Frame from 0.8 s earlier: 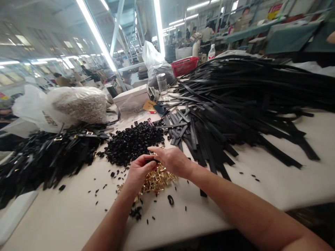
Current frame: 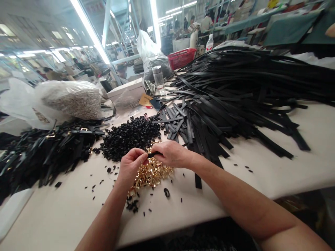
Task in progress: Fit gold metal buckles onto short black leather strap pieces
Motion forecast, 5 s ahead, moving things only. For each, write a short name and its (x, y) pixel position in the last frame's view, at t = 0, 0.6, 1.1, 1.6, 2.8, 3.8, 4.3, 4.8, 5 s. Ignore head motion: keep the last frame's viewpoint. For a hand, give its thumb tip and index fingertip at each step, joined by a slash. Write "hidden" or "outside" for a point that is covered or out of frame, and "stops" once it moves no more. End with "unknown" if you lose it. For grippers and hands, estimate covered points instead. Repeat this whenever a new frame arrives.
short black leather strap: (154, 155) (153, 147) (157, 144) (151, 154) (148, 156) (146, 152) (148, 153) stops
left hand: (148, 155)/(146, 157) (152, 180)/(152, 175) (151, 161)/(151, 159) (146, 157)/(146, 154) (143, 156)/(144, 151) (144, 153)/(145, 151) (144, 154)/(144, 152) (146, 154)/(145, 148) (144, 154)/(143, 150)
right hand: (156, 156)/(153, 156) (157, 147)/(158, 148) (158, 145)/(159, 146) (154, 154)/(153, 156) (149, 157)/(151, 160) (145, 155)/(148, 156) (151, 156)/(148, 158) stops

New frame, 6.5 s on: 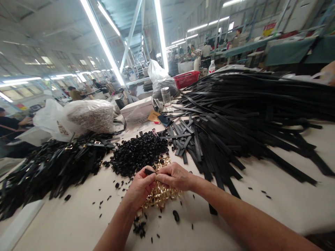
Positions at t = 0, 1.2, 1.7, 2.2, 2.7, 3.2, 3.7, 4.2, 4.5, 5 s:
short black leather strap: (150, 172) (154, 171) (157, 168) (157, 180) (158, 183) (164, 179) (160, 160) (155, 148) (155, 144) (153, 146)
gold metal buckle: (156, 174) (157, 170) (160, 167) (158, 174) (160, 177) (158, 173) (156, 168) (157, 166) (160, 165) hidden
left hand: (157, 175)/(153, 174) (154, 171)/(152, 170) (151, 171)/(152, 167) (158, 177)/(156, 178) (162, 179)/(161, 179) (163, 181)/(164, 182) (155, 171)/(156, 170) (159, 173)/(162, 174) (125, 171)/(127, 174) (112, 188)/(116, 185)
right hand: (158, 178)/(165, 186) (163, 174)/(164, 178) (162, 167)/(164, 170) (161, 176)/(164, 179) (161, 173)/(168, 176) (164, 167)/(167, 170) (156, 176)/(159, 172) (156, 168)/(153, 166) (159, 165)/(157, 166) (159, 165)/(160, 170)

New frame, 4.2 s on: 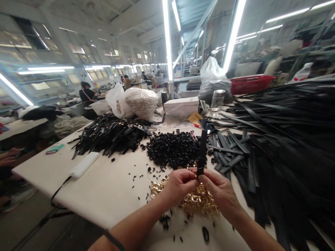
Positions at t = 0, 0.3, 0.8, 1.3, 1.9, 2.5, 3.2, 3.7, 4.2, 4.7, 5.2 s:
short black leather strap: (202, 153) (204, 149) (199, 150) (198, 151) (192, 157) (193, 157) (196, 155) (199, 156) (189, 159) (187, 162) (190, 162)
left hand: (201, 181)/(202, 184) (165, 162)/(165, 165) (146, 170)/(149, 169) (162, 166)/(161, 168) (179, 165)/(178, 159) (191, 170)/(188, 166) (185, 202)/(191, 206) (190, 174)/(189, 170) (192, 173)/(189, 170) (191, 174)/(188, 172) (194, 177)/(193, 173)
right hand: (200, 175)/(193, 170) (204, 173)/(199, 172) (202, 173)/(200, 178) (202, 173)/(200, 180) (199, 178)/(200, 187) (198, 175)/(197, 183) (201, 175)/(203, 182) (202, 173)/(202, 181) (195, 179)/(195, 185) (197, 183)/(200, 189) (199, 182)/(203, 190)

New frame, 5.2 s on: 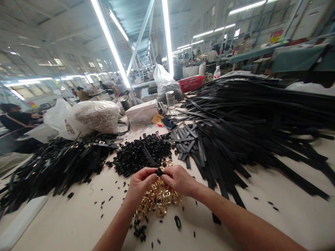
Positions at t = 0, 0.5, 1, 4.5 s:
left hand: (156, 175)/(157, 171) (155, 173)/(155, 169) (158, 176)/(159, 173) outside
right hand: (164, 177)/(167, 183) (161, 177)/(165, 182) (163, 178)/(164, 183) (182, 154)/(179, 145)

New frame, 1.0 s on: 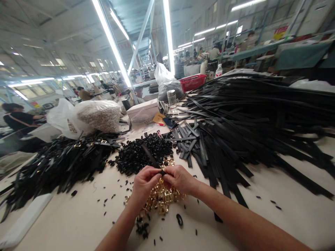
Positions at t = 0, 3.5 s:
left hand: (160, 175)/(161, 172) outside
right hand: (165, 177)/(166, 182) (184, 153)/(181, 144)

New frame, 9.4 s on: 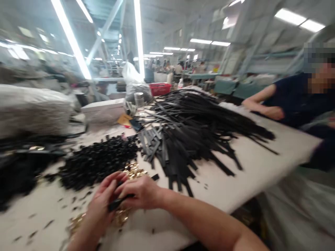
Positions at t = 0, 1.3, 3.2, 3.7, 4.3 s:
short black leather strap: (121, 201) (126, 181) hidden hidden (128, 180)
right hand: (117, 209)/(118, 204) (130, 182)/(131, 182) unknown

